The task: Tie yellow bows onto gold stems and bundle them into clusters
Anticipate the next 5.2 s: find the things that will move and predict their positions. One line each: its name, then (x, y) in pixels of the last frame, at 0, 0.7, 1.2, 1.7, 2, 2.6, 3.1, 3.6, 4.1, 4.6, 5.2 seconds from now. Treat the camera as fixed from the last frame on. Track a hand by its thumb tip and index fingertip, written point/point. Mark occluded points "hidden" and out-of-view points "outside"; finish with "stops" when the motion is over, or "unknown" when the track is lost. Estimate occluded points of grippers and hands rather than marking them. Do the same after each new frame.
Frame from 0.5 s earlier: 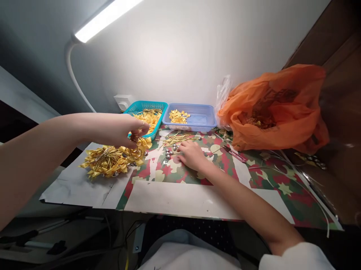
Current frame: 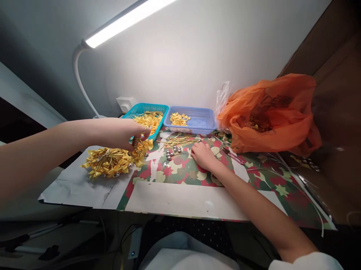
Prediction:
bundle of yellow bows on gold stems: (140, 151) (148, 157) (172, 149) (186, 155) (188, 157) (188, 159) (186, 159) (187, 161) (186, 159) (186, 156) (180, 136)
thin white tie string: hidden (195, 162) (195, 171) (230, 158) (231, 158) (230, 158) (229, 158) (229, 158) (185, 149) (186, 147) (183, 126)
left hand: (135, 150)/(141, 143) (140, 151)/(141, 155) (170, 143)/(172, 134) (189, 151)/(187, 140) (191, 154)/(188, 144) (190, 157)/(188, 147) (182, 154)/(188, 144) (186, 157)/(188, 150) (176, 145)/(174, 137) (162, 137)/(161, 132) (167, 121)/(164, 117)
right hand: (190, 154)/(190, 155) (206, 159)/(203, 161) (189, 161)/(190, 164) (191, 157)/(193, 160) (191, 159)/(194, 162) (189, 159)/(192, 162) (189, 158)/(190, 161) (187, 158)/(188, 161) (194, 159)/(193, 160) (208, 147)/(210, 151) (204, 118)/(203, 121)

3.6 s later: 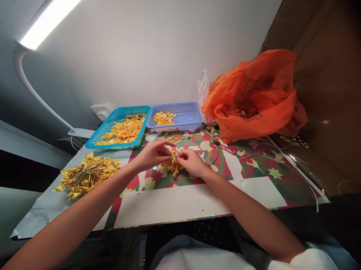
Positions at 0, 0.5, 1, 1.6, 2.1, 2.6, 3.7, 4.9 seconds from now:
bundle of yellow bows on gold stems: (173, 164) (171, 161) (171, 158) (163, 138) (166, 138) stops
thin white tie string: (217, 151) (170, 151) (170, 148) (165, 125) (169, 127) (173, 127) stops
left hand: (173, 159)/(175, 150) (159, 147)/(158, 139) (143, 142)/(142, 136) (146, 123)/(143, 119) (155, 123)/(154, 120) (165, 120)/(163, 120) (159, 123)/(159, 125) (180, 156)/(181, 161)
right hand: (176, 159)/(177, 162) (183, 158)/(182, 160) (195, 143)/(198, 148) (187, 113)/(187, 117) (185, 120)/(183, 122) (186, 118)/(182, 119) (208, 136)/(203, 139) (235, 98)/(238, 95)

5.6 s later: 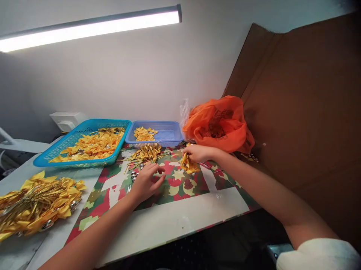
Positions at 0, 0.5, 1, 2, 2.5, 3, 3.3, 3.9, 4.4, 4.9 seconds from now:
red-handled thread snips: (205, 165) (205, 165) (205, 165) (205, 165) (205, 165) (205, 165) (205, 165) (202, 163) (200, 161) (195, 156)
handful of yellow bows with bells: (189, 162) (177, 184) (179, 181) (178, 185) stops
single yellow bow with gold stem: hidden hidden (161, 177) (164, 175) (170, 176) (170, 174) (169, 174) (170, 175) (170, 172) (168, 175)
left hand: (163, 174)/(164, 174) (168, 173)/(163, 182) (160, 164)/(157, 173) (161, 164)/(164, 173) (164, 169)/(168, 177) (174, 178)/(162, 180) (173, 179)/(166, 176) (171, 175)/(169, 174) (170, 175)/(170, 173) (169, 174)/(164, 176)
right hand: (193, 157)/(186, 162) (176, 182)/(173, 175) (183, 162)/(182, 159) (189, 158)/(189, 157) (169, 175)/(172, 179) (172, 171)/(171, 172) (171, 172)/(170, 174) (181, 164)/(178, 161) (202, 163)/(201, 164) (199, 155)/(198, 160)

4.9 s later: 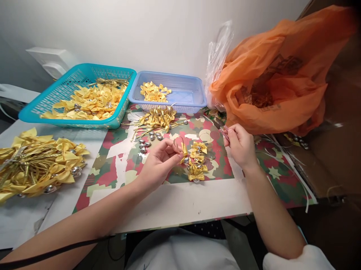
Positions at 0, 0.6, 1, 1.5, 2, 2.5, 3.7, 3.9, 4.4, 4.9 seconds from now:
red-handled thread snips: (223, 131) (217, 133) (199, 155) (195, 155) (194, 156) (205, 145) (197, 153) (196, 153) (194, 153) (208, 144)
left hand: (186, 154)/(179, 155) (190, 162)/(191, 153) (190, 162)/(190, 151) (191, 161)/(190, 152) (191, 160)/(190, 153) (189, 159)/(180, 144) (188, 158)/(186, 149) stops
right hand: (228, 129)/(226, 137) (221, 136)/(209, 137) (205, 158)/(201, 152) (202, 158)/(200, 153) (200, 158)/(199, 153) (209, 150)/(208, 145) (203, 155)/(202, 153) (201, 155)/(202, 153) (200, 154)/(200, 154) (211, 148)/(208, 148)

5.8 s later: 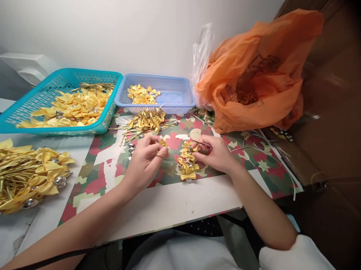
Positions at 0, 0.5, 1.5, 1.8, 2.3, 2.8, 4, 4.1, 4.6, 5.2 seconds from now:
red-handled thread snips: (203, 146) (213, 137) (203, 145) (203, 150) (197, 153) (209, 148) (189, 156) (192, 150) (206, 140) (209, 144)
handful of yellow bows with bells: (188, 162) (190, 161) (188, 165) (188, 166) (189, 166) (189, 163) (176, 164) (177, 164) (179, 160) (179, 160)
single yellow bow with gold stem: (163, 143) (166, 150) (164, 157) (167, 157) (168, 162) (171, 163) (167, 157) (165, 155) (162, 152) (166, 148)
left hand: (166, 147)/(168, 158) (170, 148)/(173, 143) (167, 143)/(165, 140) (175, 156)/(173, 146) (183, 170)/(182, 166) (185, 174)/(184, 168) (162, 156)/(157, 149) (154, 152)/(148, 146) (168, 152)/(161, 146) (186, 171)/(185, 162)
right hand: (195, 152)/(199, 149) (198, 137)/(209, 145) (186, 163)/(201, 157) (193, 162)/(202, 164) (198, 165)/(200, 166) (195, 165)/(207, 159) (181, 163)/(192, 163) (181, 162)/(197, 160) (184, 156)/(205, 153) (181, 160)/(206, 156)

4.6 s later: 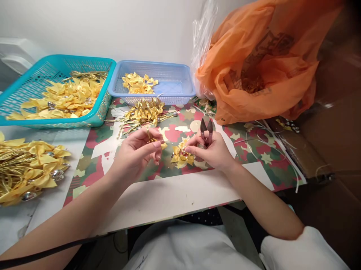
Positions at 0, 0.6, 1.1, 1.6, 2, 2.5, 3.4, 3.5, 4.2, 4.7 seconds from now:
red-handled thread snips: (206, 131) (209, 136) (205, 138) (211, 139) (199, 141) (185, 144) (190, 139) (186, 139) (188, 144) (204, 133)
single yellow bow with gold stem: (160, 145) (164, 140) (169, 140) (158, 138) (155, 140) (145, 137) (143, 135) (143, 135) (148, 136) (157, 140)
single yellow bow with gold stem: (184, 149) (182, 154) (181, 151) (175, 150) (170, 146) (167, 140) (166, 139) (166, 140) (168, 140) (176, 145)
left hand: (165, 144)/(158, 138) (185, 164)/(185, 155) (184, 159)/(183, 157) (175, 153)/(175, 151) (178, 153)/(175, 149) (171, 147)/(168, 143) (170, 145)/(168, 138) (170, 145)/(168, 139) (169, 147)/(169, 149) (177, 153)/(174, 152)
right hand: (183, 149)/(206, 145) (180, 153)/(206, 149) (181, 152)/(199, 151) (187, 149)/(204, 151) (200, 152)/(202, 152) (181, 150)/(189, 147) (189, 141)/(194, 149) (187, 142)/(192, 150) (184, 144)/(193, 154) (182, 144)/(200, 147)

